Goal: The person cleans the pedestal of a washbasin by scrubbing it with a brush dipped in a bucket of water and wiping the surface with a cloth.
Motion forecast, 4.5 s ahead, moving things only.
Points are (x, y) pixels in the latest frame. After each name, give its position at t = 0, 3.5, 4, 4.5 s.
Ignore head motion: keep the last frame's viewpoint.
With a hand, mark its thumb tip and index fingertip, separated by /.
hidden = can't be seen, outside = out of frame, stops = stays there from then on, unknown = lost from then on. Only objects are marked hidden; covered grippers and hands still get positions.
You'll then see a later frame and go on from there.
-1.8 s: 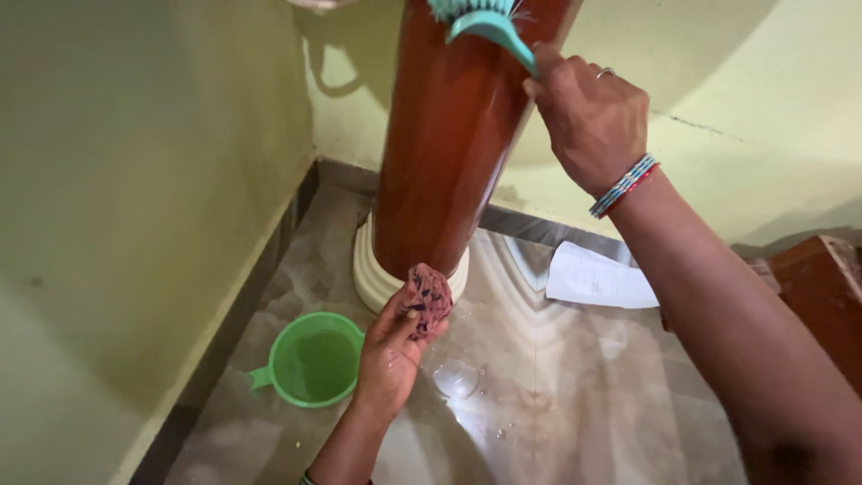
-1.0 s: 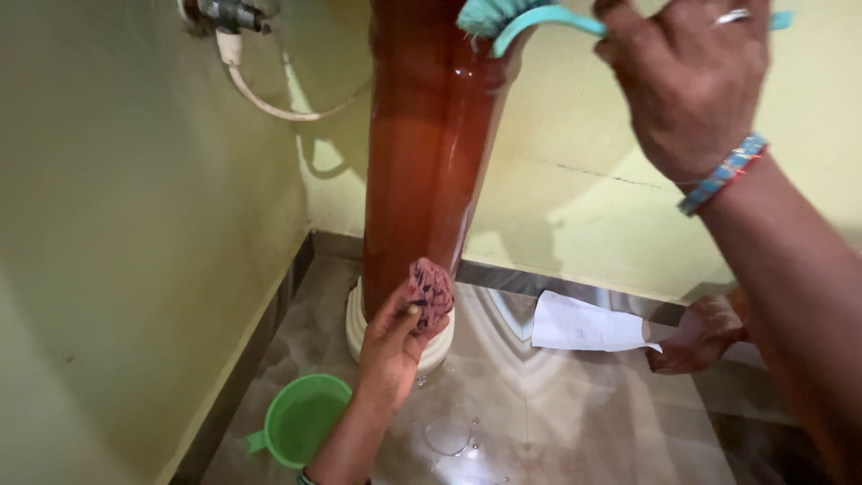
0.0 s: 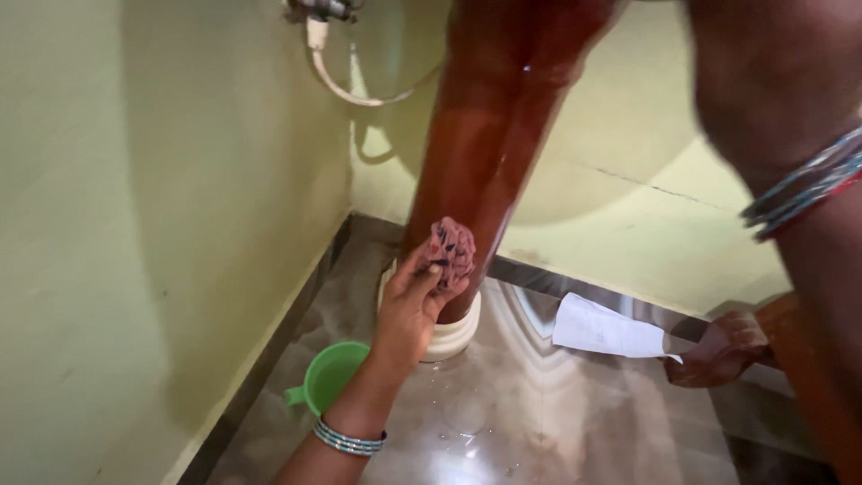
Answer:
pink floral cloth: (451, 253) (368, 203) (371, 228) (390, 236)
left hand: (435, 269)/(440, 239) (352, 218)/(356, 188) (355, 241)/(361, 214) (374, 250)/(378, 221)

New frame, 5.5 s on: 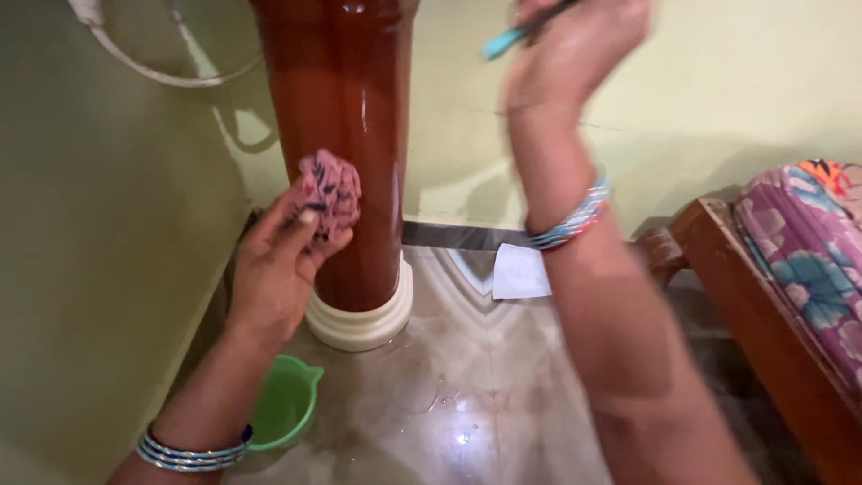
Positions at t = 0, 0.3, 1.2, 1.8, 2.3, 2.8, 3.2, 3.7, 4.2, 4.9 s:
teal scrub brush: hidden (422, 64) (523, 61) (512, 76) (487, 72) (548, 1) outside outside outside (532, 22)
pink floral cloth: (329, 197) (328, 140) (339, 67) (352, 59) (369, 61) (512, 4) outside outside outside outside
left hand: (308, 218)/(312, 184) (312, 160)/(313, 119) (339, 104)/(324, 46) (342, 104)/(339, 40) (359, 104)/(361, 34) (475, 61)/outside outside outside outside outside

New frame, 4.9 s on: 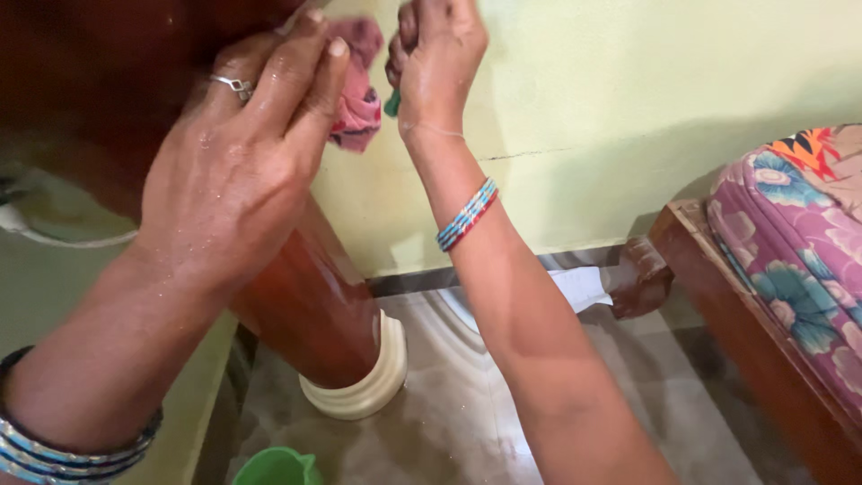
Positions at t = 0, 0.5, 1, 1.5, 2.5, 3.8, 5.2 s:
teal scrub brush: (393, 102) (401, 112) (408, 121) (59, 158) (346, 26) (200, 126) (402, 43)
pink floral cloth: (353, 84) (303, 154) (256, 282) (178, 301) (122, 318) (84, 326) (216, 301)
left hand: (300, 138)/(328, 44) (264, 153)/(262, 101) (177, 244)/(148, 193) (106, 277)/(97, 253) (129, 316)/(40, 276) (72, 320)/outside (188, 290)/(161, 273)
right hand: outside/(419, 19) (350, 13)/(346, 68) outside/(439, 27) (143, 186)/(57, 148) (300, 63)/outside (250, 127)/(199, 101) (426, 72)/(461, 72)

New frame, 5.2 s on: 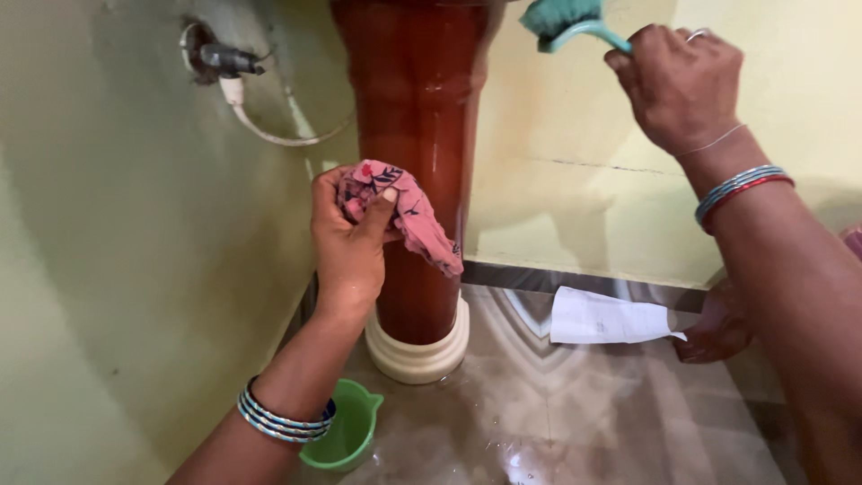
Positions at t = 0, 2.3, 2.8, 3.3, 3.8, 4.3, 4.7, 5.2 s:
teal scrub brush: (609, 36) hidden hidden hidden hidden hidden (503, 123) (492, 104)
pink floral cloth: (401, 209) (251, 299) (281, 301) (298, 287) (337, 156) (425, 100) (423, 137) (420, 128)
left hand: (389, 190)/(366, 174) (226, 297)/(210, 295) (254, 298)/(240, 293) (266, 285)/(253, 280) (311, 149)/(282, 136) (421, 112)/(371, 91) (406, 120)/(401, 114) (431, 178)/(432, 133)

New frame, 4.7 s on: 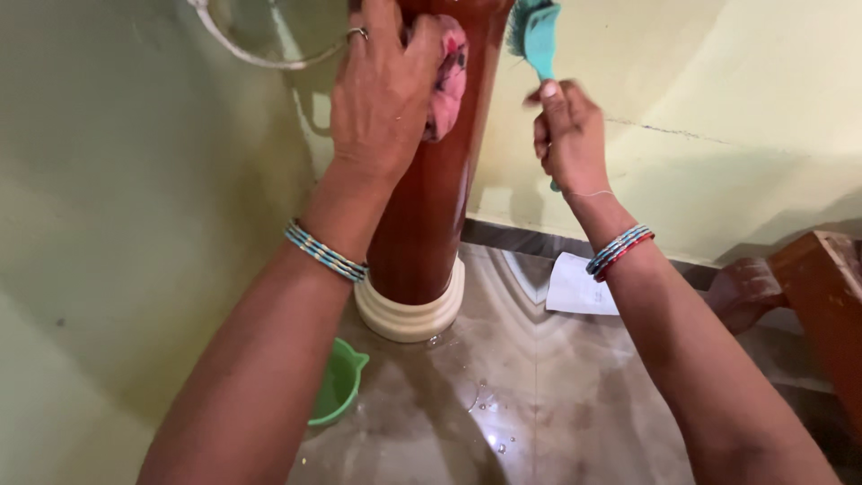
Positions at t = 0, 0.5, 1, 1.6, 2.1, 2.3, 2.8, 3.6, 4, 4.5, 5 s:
teal scrub brush: (544, 67) (540, 38) (551, 95) (519, 40) (530, 52) (538, 47) (491, 176) (471, 239) (479, 195) (468, 177) (449, 278)
pink floral cloth: (444, 74) (442, 62) (453, 48) (442, 59) (434, 67) (431, 75) (424, 114) (419, 131) (419, 139) (406, 159) (400, 175)
left hand: (425, 48)/(420, 38) (447, 129)/(458, 69) (432, 84)/(468, 57) (421, 86)/(463, 70) (412, 94)/(452, 79) (406, 102)/(447, 89) (400, 144)/(436, 118) (394, 160)/(428, 130) (398, 166)/(426, 140) (388, 186)/(413, 157) (382, 200)/(410, 173)
right hand: (551, 79)/(544, 89) (556, 21)/(552, 2) (592, 1)/(590, 30) (540, 37)/(518, 31) (538, 83)/(529, 50) (550, 55)/(532, 39) (499, 180)/(487, 173) (477, 240)/(469, 251) (485, 206)/(472, 204) (468, 197)/(470, 174) (454, 275)/(444, 283)

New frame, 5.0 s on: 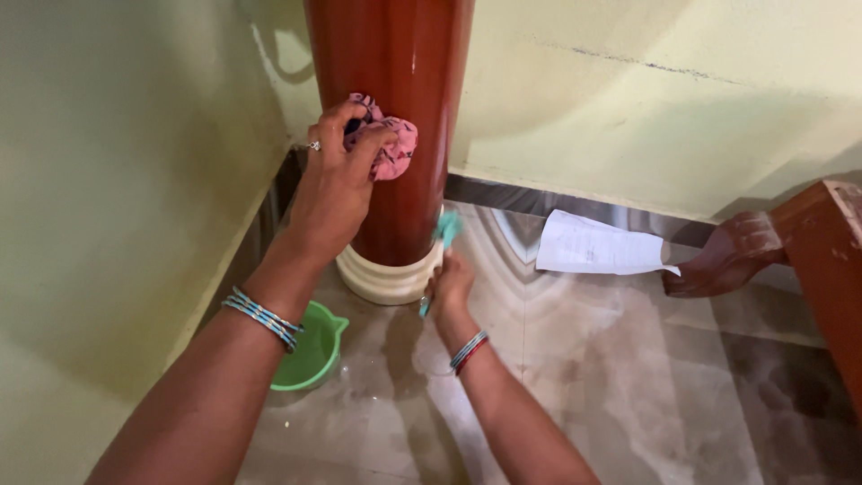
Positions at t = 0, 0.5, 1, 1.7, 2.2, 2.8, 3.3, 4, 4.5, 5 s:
teal scrub brush: (444, 248) (433, 171) (401, 229) (406, 280) (535, 15) (352, 117) (359, 179) (366, 234) (376, 262) (448, 283)
pink floral cloth: (381, 137) (347, 126) (325, 143) (282, 156) (284, 178) (264, 201) (295, 181) (268, 224) (282, 234) (321, 272)
left hand: (362, 167)/(393, 134) (346, 155)/(329, 105) (317, 178)/(296, 126) (292, 179)/(254, 139) (297, 190)/(257, 165) (277, 214)/(235, 183) (308, 201)/(273, 167) (280, 241)/(246, 216) (292, 252)/(266, 224) (327, 286)/(307, 258)
right hand: (450, 245)/(440, 253) (448, 190)/(444, 153) (434, 240)/(397, 222) (424, 290)/(392, 268) outside (379, 144)/(358, 119) unknown

